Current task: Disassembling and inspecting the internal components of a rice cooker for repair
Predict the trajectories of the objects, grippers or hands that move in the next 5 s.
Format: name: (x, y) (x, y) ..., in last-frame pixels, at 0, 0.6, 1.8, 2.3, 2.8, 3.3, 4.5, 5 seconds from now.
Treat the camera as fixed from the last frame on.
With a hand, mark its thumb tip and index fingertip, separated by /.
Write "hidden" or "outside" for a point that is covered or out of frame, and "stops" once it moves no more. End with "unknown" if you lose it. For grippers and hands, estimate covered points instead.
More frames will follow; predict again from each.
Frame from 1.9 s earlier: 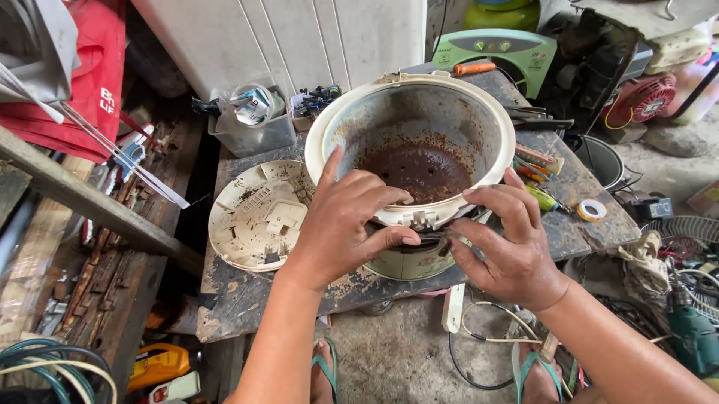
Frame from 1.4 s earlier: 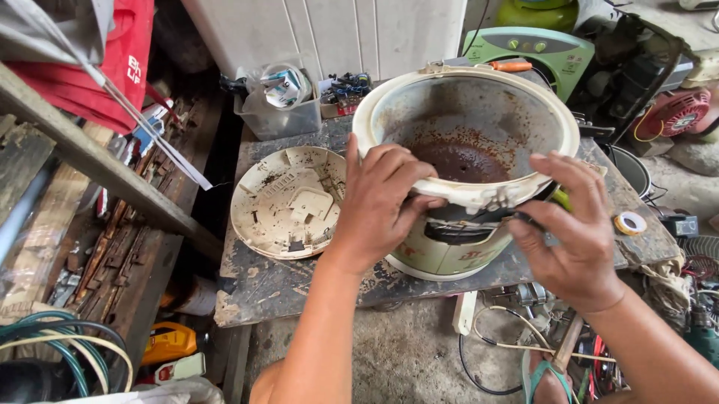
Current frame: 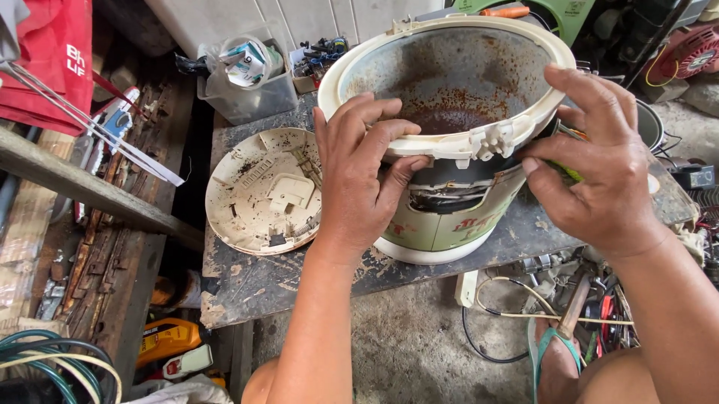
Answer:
rice cooker body with mushroom print and rusty interior: (447, 135) (444, 134) (461, 130) (462, 134) (466, 132) (467, 134) hidden hidden
white rice cooker lid with handle: (433, 254) (433, 254) (433, 254) (433, 254) (433, 254) (433, 254) (427, 200) (420, 198)
left hand: (423, 154)/(415, 134) (417, 177)/(342, 119) (405, 202)/(349, 145) (403, 198)/(354, 143) (380, 192)/(342, 138) (346, 180)/(331, 142) (368, 215)/(343, 215) (390, 196)/(359, 194)
right hand: (532, 156)/(524, 156) (519, 171)/(534, 103) (504, 176)/(510, 156) (496, 195)/(503, 167) (508, 195)/(511, 163) (471, 216)/(490, 153) unknown

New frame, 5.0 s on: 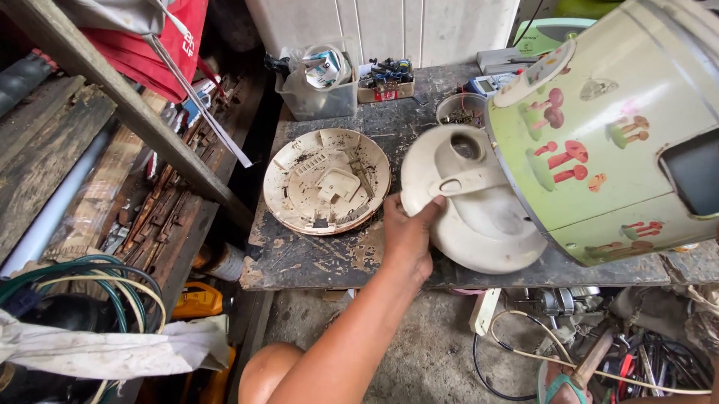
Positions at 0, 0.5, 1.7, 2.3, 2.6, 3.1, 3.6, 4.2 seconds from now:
rice cooker body with mushroom print and rusty interior: hidden (542, 149) (498, 188) (504, 186) (504, 176) (514, 180) (507, 180) (504, 180)
white rice cooker lid with handle: (472, 200) (317, 131) (321, 40) stops
left hand: (441, 196)/(410, 192) (268, 157)/(254, 157) (275, 42)/(277, 53) (269, 36)/(277, 56) (311, 87)/(298, 82) (400, 169)/(391, 137) (406, 175)/(401, 145) (385, 177)/(383, 137)

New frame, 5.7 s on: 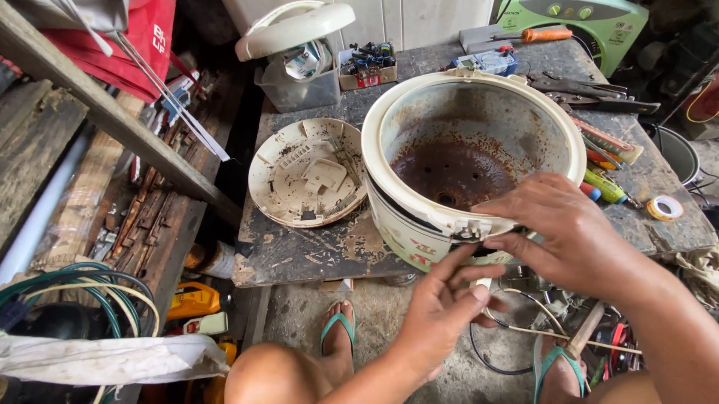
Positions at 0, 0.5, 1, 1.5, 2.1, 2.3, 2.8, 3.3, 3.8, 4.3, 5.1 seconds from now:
rice cooker body with mushroom print and rusty interior: (470, 168) (472, 170) (473, 170) (473, 171) (475, 170) (474, 168) (470, 171) (466, 162) (463, 155) (493, 169) (461, 156)
left hand: (484, 291)/(478, 243) (495, 287)/(493, 248) (492, 287)/(496, 247) (489, 282)/(494, 256) (484, 279)/(496, 255) (484, 279)/(498, 254) (428, 254)/(433, 268) (417, 211)/(397, 167) (358, 174)/(357, 151) (378, 189)/(381, 162) (369, 182)/(362, 154)
right hand: (490, 240)/(477, 209) (531, 226)/(503, 211) (535, 227)/(512, 213) (546, 229)/(518, 213) (557, 217)/(519, 212) (552, 220)/(517, 208) (565, 192)/(561, 154) (561, 150)/(578, 110) (436, 223)/(451, 173) (532, 252)/(537, 223) (495, 235)/(501, 196)

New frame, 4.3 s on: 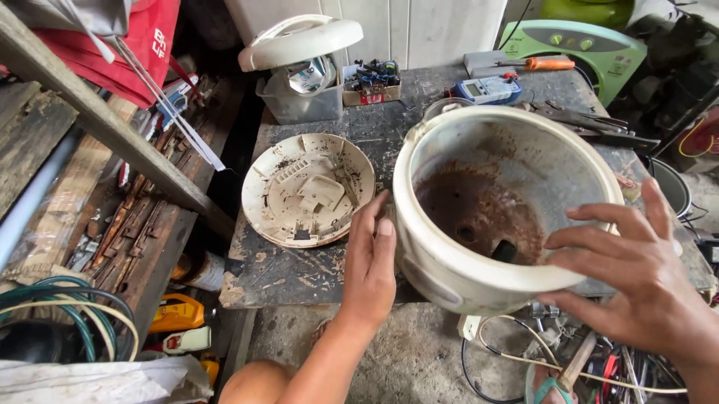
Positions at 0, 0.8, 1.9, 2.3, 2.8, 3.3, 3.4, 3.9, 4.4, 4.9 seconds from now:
rice cooker body with mushroom print and rusty interior: (503, 208) (471, 191) (480, 189) (481, 190) (477, 179) (499, 182) (510, 186) (540, 187) (533, 193) (522, 193)
left hand: (385, 223)/(386, 191) (376, 215)/(367, 182) (414, 243)/(388, 203) (424, 245)/(384, 203) (427, 250)/(391, 210) (439, 233)/(429, 233) (457, 244)/(444, 240) (483, 261)/(468, 247) (478, 264)/(463, 253) (469, 272)/(432, 260)
right hand: (540, 295)/(546, 265) (502, 276)/(509, 234) (540, 215)/(546, 228) (481, 245)/(498, 231) (529, 220)/(540, 213) (584, 195)/(577, 161) (558, 197)/(577, 168) (654, 150)/(638, 184) (601, 176)/(608, 197) (567, 206)/(601, 190)

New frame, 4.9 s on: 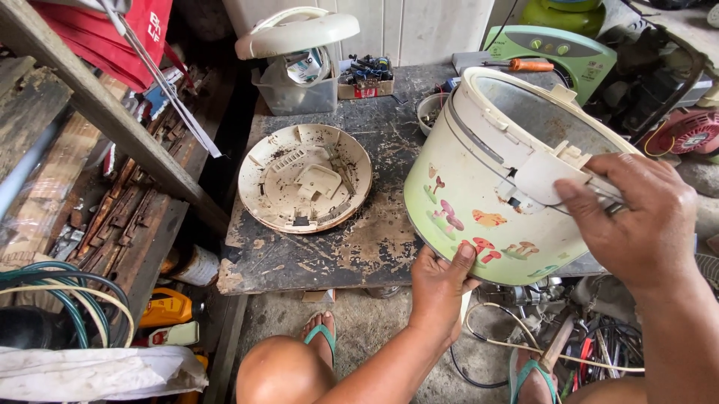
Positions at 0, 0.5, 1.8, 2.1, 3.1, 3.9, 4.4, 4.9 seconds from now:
rice cooker body with mushroom print and rusty interior: (517, 174) (521, 190) (488, 172) (488, 169) (486, 174) (490, 174) stops
left hand: (467, 248)/(428, 243) (460, 274)/(457, 284) (444, 256)/(439, 230) (437, 251)/(432, 239) (459, 246)/(445, 226) (447, 241)/(442, 238) (443, 236)/(445, 235) (434, 234)/(442, 239)
right hand: (559, 183)/(589, 169) (506, 232)/(545, 211) (480, 253)/(494, 216) (477, 249)/(491, 218) (474, 248)/(487, 217) (479, 255)/(485, 219) (472, 255)/(483, 219) (471, 255)/(480, 212)

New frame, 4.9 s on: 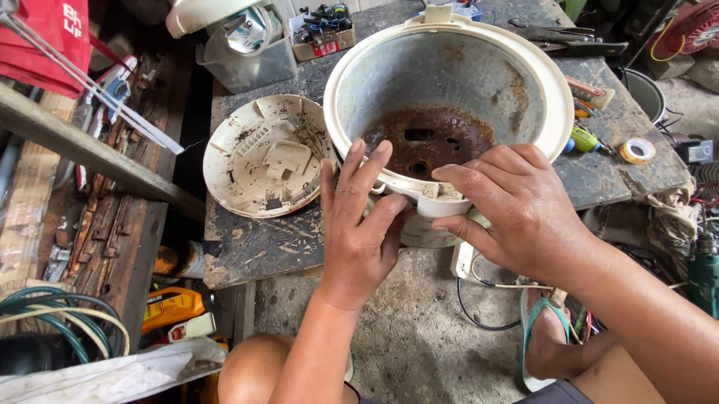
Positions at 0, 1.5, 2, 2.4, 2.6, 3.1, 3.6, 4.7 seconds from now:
rice cooker body with mushroom print and rusty interior: (447, 123) (442, 125) (445, 130) (447, 133) (445, 133) (438, 130) (441, 129) (448, 109)
left hand: (394, 204)/(404, 208) (405, 214)/(397, 179) (406, 213)/(397, 174) (420, 222)/(419, 186) (417, 212)/(412, 187) (416, 212)/(410, 186) (417, 205)/(406, 189) (438, 196)/(409, 164)
right hand: (434, 222)/(439, 171) (437, 218)/(440, 186) (437, 215)/(443, 191) (434, 217)/(452, 197) (470, 209)/(440, 180) (515, 142)/(453, 141) (502, 208)/(497, 170) (482, 194)/(491, 140)

